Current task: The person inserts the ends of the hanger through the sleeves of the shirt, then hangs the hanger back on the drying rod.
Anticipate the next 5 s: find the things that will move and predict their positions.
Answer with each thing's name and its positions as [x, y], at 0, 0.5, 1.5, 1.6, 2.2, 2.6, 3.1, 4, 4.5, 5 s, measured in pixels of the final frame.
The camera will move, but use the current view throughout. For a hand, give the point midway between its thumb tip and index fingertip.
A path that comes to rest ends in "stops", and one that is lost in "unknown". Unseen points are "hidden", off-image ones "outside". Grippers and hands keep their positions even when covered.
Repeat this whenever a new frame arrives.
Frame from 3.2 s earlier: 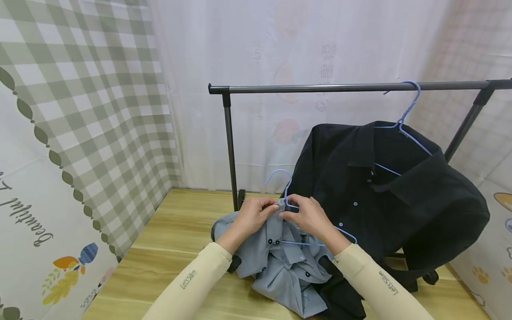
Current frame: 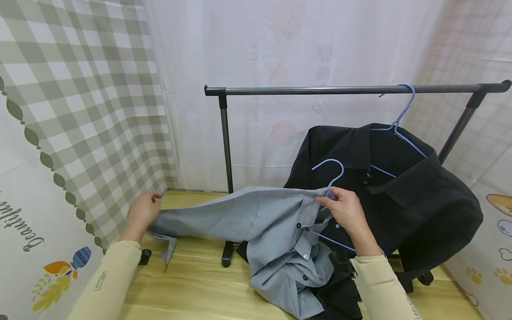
gray button-up shirt: [278, 238] [274, 244] [273, 260] [272, 261] [269, 263] [268, 263] [265, 260] [260, 255] stops
light blue wire hanger: [328, 195] [312, 198] [292, 206] [289, 206] [278, 212] [275, 211] [253, 205] [234, 196] [237, 192] [233, 193]
left hand: [170, 198] [264, 198] [280, 213] [284, 215] [278, 218] [274, 221] [255, 214] [236, 207] stops
right hand: [327, 201] [311, 206] [293, 218] [289, 219] [281, 220] [279, 215] [297, 214] [302, 217] [279, 233] [302, 217]

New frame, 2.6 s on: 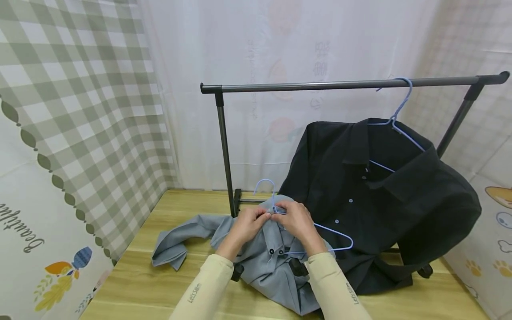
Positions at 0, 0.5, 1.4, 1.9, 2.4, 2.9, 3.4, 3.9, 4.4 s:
gray button-up shirt: [268, 260] [264, 257] [260, 253] stops
light blue wire hanger: [274, 208] [252, 202] [233, 194] [236, 190] [231, 191] [232, 193] [231, 191] stops
left hand: [273, 218] [254, 212] [235, 205] [238, 200] [236, 201] [235, 203] [234, 200] [231, 197] [229, 197]
right hand: [278, 213] [296, 211] [301, 214] [279, 230] [302, 214] [314, 204] [317, 199] [314, 196] [313, 195]

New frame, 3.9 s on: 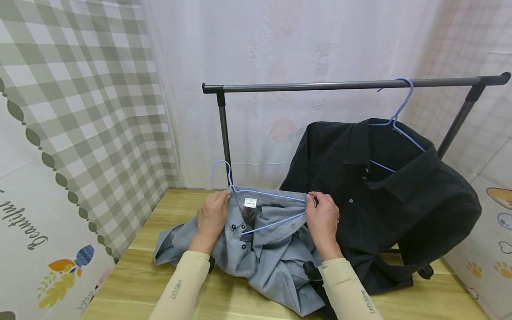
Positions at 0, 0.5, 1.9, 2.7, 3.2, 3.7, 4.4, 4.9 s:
gray button-up shirt: [261, 251] [260, 251] [260, 243] [270, 232] [268, 237] [267, 244] [268, 244] [271, 250]
light blue wire hanger: [232, 188] [229, 189] [239, 187] [217, 176] [230, 182] [250, 190] [250, 185] [249, 194]
left hand: [232, 197] [230, 196] [238, 193] [218, 183] [232, 188] [251, 194] [251, 193] [249, 199]
right hand: [314, 196] [314, 195] [276, 204] [334, 181] [313, 186] [293, 189] [280, 192] [306, 210]

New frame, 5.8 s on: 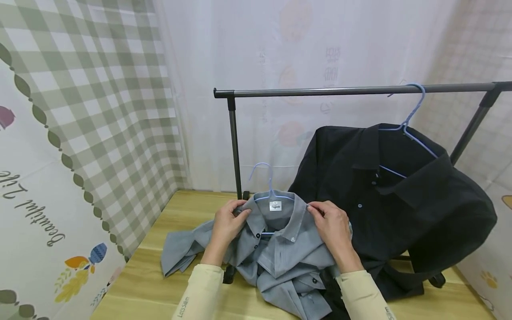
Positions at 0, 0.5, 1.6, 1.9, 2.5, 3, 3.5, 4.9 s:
gray button-up shirt: [280, 256] [279, 254] [281, 243] [280, 234] [281, 223] [276, 225] [276, 227] [273, 219]
light blue wire hanger: [271, 195] [274, 192] [274, 176] [272, 163] [267, 157] [263, 155] [261, 155] [247, 149]
left hand: [254, 207] [242, 208] [254, 188] [252, 177] [248, 169] [244, 169] [243, 169] [232, 167]
right hand: [316, 208] [316, 206] [319, 195] [305, 203] [264, 246] [273, 248] [292, 242] unknown

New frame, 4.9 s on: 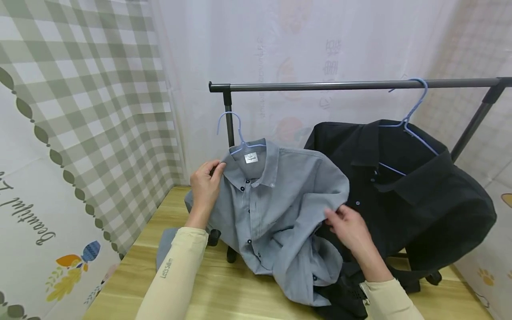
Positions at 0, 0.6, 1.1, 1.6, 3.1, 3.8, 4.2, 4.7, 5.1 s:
gray button-up shirt: [270, 218] [271, 215] [269, 217] [269, 220] [274, 228] [287, 228] [290, 228] [293, 228] [299, 226]
light blue wire hanger: [244, 146] [251, 146] [250, 148] [255, 151] [272, 170] [304, 169] [309, 169] [312, 169] [321, 166]
left hand: [228, 164] [233, 164] [233, 165] [236, 167] [250, 181] [235, 191] [233, 163] [239, 162] [240, 163]

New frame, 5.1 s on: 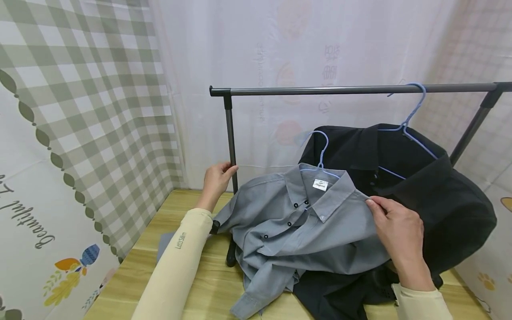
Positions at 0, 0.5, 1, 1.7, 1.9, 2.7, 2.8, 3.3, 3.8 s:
gray button-up shirt: [299, 229] [318, 223] [333, 209] [321, 195] [313, 199] [299, 211] stops
light blue wire hanger: [321, 169] [346, 146] [371, 113] [343, 93] [331, 106] [304, 124] stops
right hand: [380, 200] [411, 183] [441, 156] [410, 130] [391, 138] [355, 154] [355, 155] [372, 171] unknown

